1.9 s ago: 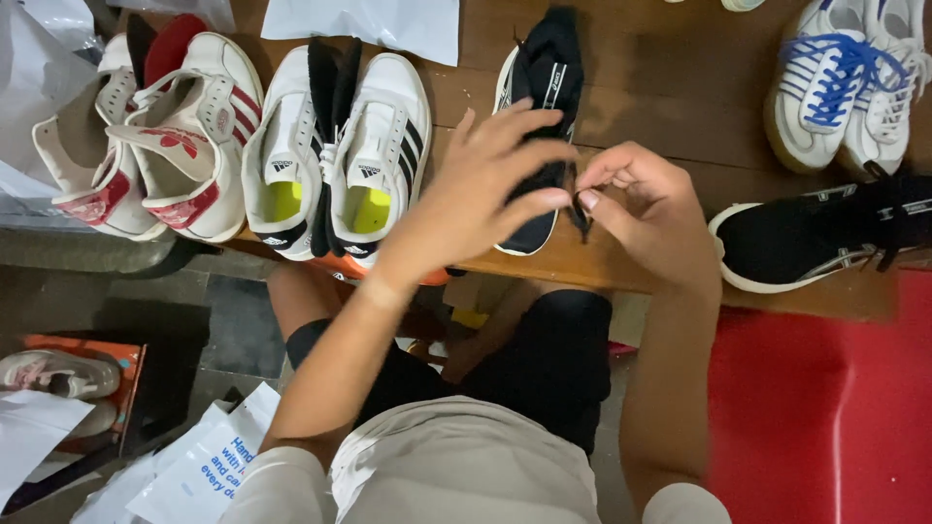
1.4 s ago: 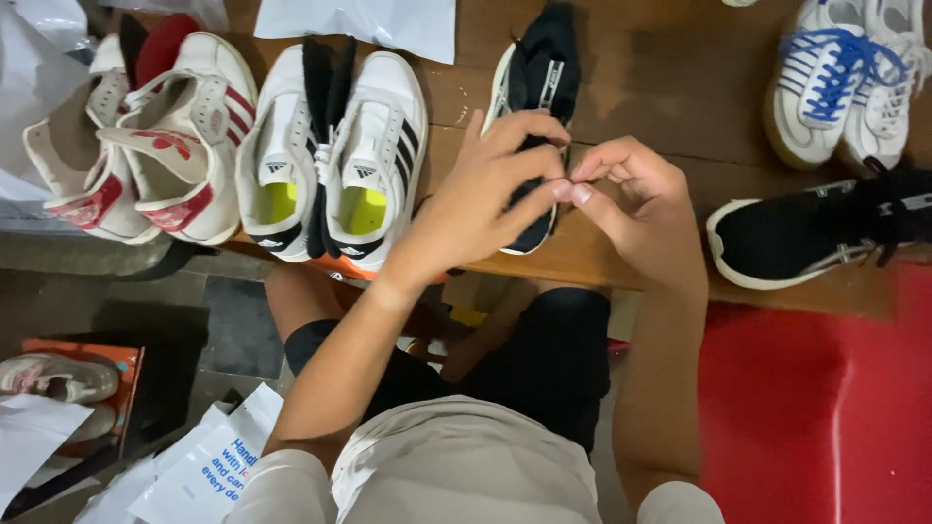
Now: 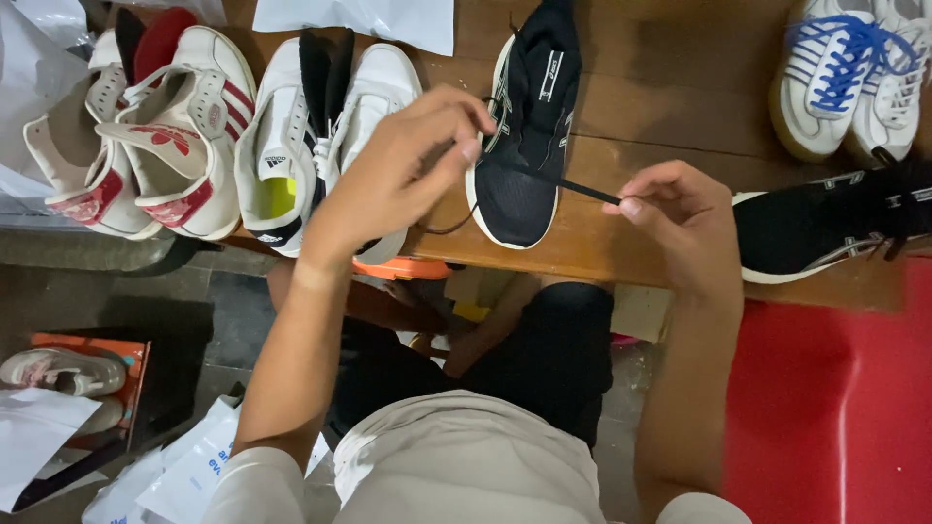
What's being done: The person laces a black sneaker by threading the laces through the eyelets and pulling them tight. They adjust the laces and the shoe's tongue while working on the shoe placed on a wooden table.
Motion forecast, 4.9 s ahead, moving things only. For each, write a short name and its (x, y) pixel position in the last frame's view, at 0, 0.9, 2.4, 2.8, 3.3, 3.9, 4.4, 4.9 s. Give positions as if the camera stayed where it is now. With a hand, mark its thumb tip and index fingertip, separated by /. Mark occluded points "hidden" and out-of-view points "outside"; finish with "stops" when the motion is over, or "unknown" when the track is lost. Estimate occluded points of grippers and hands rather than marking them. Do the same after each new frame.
black shoelace: (539, 176) (490, 235) (486, 256) (487, 256) (442, 227) (439, 226) (485, 254) (481, 256)
left hand: (471, 146)/(468, 168) (513, 174)/(521, 167) (540, 179)/(541, 169) (540, 179)/(543, 171) (535, 178)/(540, 164) (539, 172)/(546, 168) (531, 164)/(543, 157) (538, 162)/(537, 159)
right hand: (617, 198)/(621, 198) (582, 204)/(574, 209) (569, 182)/(561, 180) (576, 181)/(562, 178) (563, 177)/(558, 175) (558, 177)/(558, 163) (564, 173)/(552, 153) (562, 173)/(556, 159)

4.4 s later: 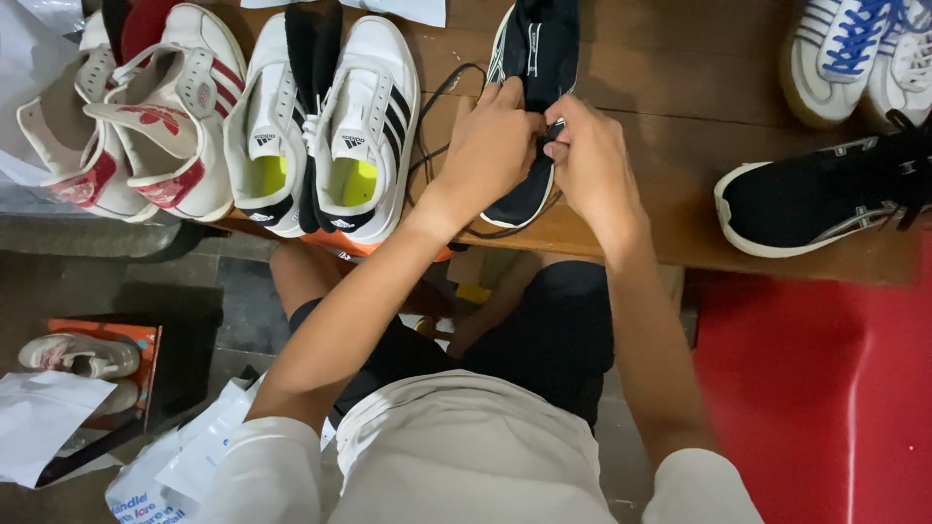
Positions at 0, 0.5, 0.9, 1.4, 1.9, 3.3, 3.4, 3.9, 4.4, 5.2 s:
black shoelace: (481, 233) (477, 234) (479, 233) (477, 230) (431, 164) (511, 227) (511, 226) (529, 210) (527, 211) (512, 111)
left hand: (527, 139)/(539, 131) (533, 137)/(533, 135) (522, 145)/(530, 144) (535, 132)/(534, 135) (519, 128)/(524, 121) (503, 107)/(501, 110) (503, 100)/(499, 107) (521, 123)/(518, 121) (482, 79)/(478, 91) (511, 84)/(503, 66)
right hand: (559, 147)/(546, 126) (557, 147)/(551, 132) (553, 154)/(550, 126) (552, 144)/(546, 125) (555, 160)/(542, 125) (543, 213)/(525, 109) (542, 213)/(527, 109) (545, 191)/(527, 108) (537, 187)/(529, 116) (505, 128)/(500, 124)

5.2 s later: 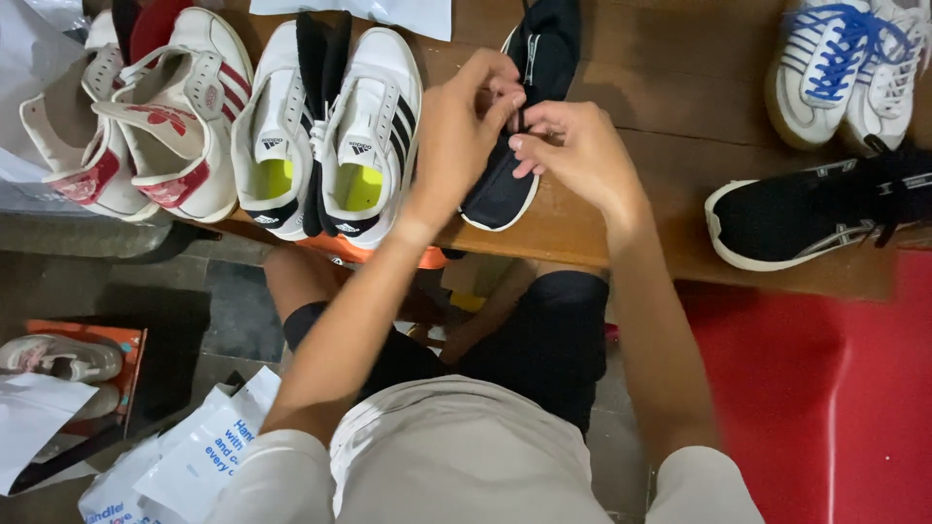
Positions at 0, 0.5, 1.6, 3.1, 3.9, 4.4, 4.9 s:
black sneaker with white side stripes: (524, 108) (522, 103) (538, 151) (548, 138) stops
black shoelace: (518, 124) (435, 158) (434, 201) (453, 176) (480, 173) (486, 197) (491, 192)
left hand: (520, 98)/(514, 81) (514, 198)/(487, 151) (530, 209)/(499, 141) (530, 209)/(528, 169) (485, 191)/(488, 189) (546, 29)/(537, 42) unknown
right hand: (512, 140)/(506, 136) (520, 119)/(522, 120) (548, 75)/(562, 103) (599, 177)/(622, 160) (574, 188)/(572, 163) (634, 58)/(603, 74) (634, 33)/(641, 20)

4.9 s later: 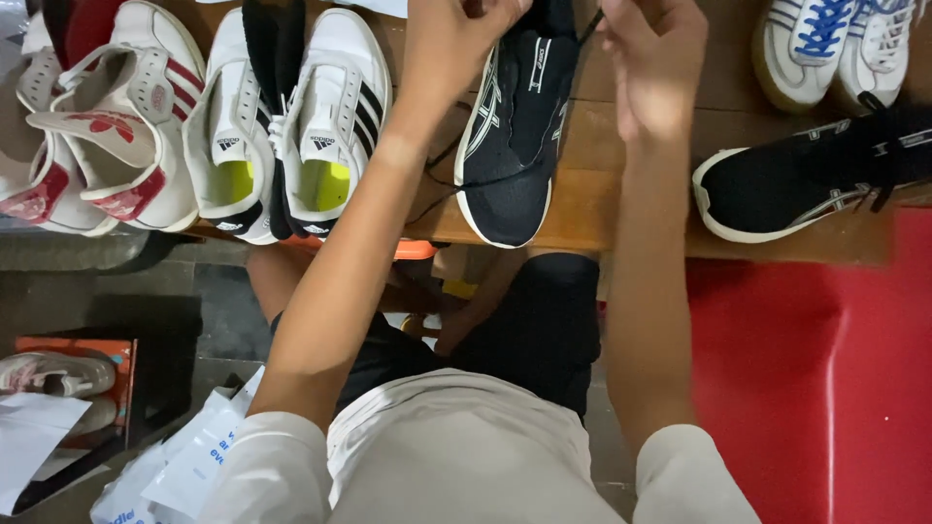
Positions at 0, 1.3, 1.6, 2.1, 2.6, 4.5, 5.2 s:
black sneaker with white side stripes: (518, 116) (518, 116) (518, 116) (518, 116) (518, 116) (540, 123) (540, 127)
black shoelace: (463, 183) (470, 186) (534, 137) (539, 136) (542, 141) (430, 150) (491, 123)
right hand: outside (591, 90)/(597, 85) (570, 67)/(580, 60) (564, 66)/(573, 65) (566, 62)/(573, 59) outside/(565, 15) outside/(578, 21)

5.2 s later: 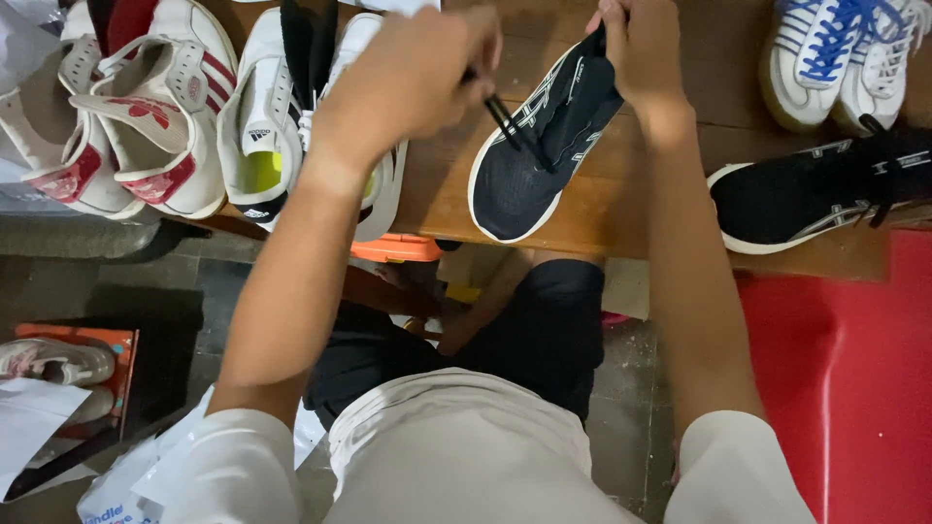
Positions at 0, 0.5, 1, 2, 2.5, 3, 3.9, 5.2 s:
black sneaker with white side stripes: (553, 128) (553, 128) (537, 154) (540, 150) (535, 150) (535, 150) (538, 153) (545, 151)
black shoelace: (510, 124) (483, 79) (470, 99) hidden hidden (570, 63) (497, 131) (681, 77)
left hand: (479, 86)/(485, 70) (540, 169)/(497, 135) (494, 230)/(459, 137) (494, 216)/(450, 140) (535, 166)/(508, 75) (518, 92)/(518, 129) (504, 230)/(449, 149) (492, 223)/(450, 153)
right hand: outside/(594, 33) (616, 0)/(595, 34) (634, 58)/(636, 50) unknown

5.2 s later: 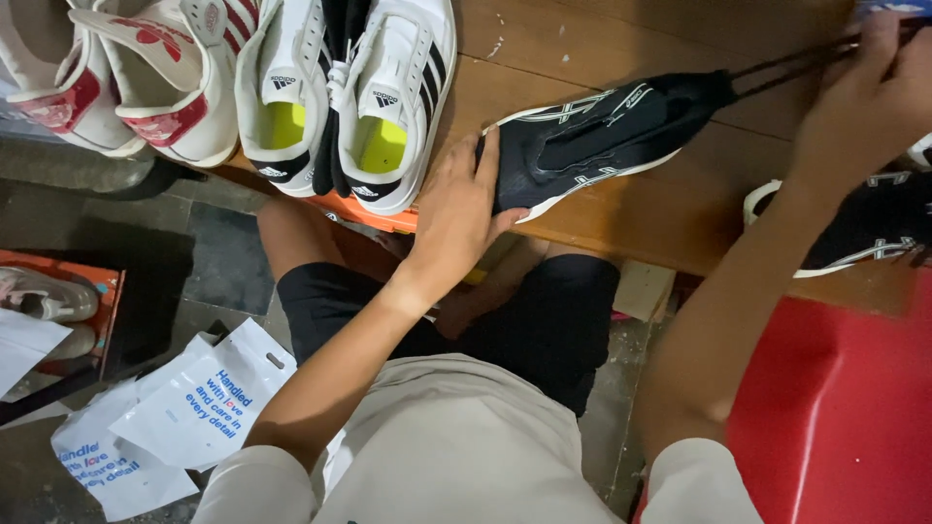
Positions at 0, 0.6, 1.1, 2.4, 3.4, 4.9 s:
black sneaker with white side stripes: (594, 140) (598, 138) (603, 136) (608, 135) (607, 132) (617, 122)
black shoelace: (757, 79) (759, 82) (765, 69) (750, 64) (753, 53) (743, 24)
left hand: (523, 210)/(492, 129) (544, 198)/(524, 131) (554, 173)/(535, 122) (554, 164)/(544, 137) (561, 173)/(538, 135) (562, 209)/(539, 131)
right hand: (892, 23)/(863, 46) (899, 3)/(858, 40) (895, 12)/(859, 32) (872, 7)/(861, 38) outside/(866, 30) outside/(924, 43)

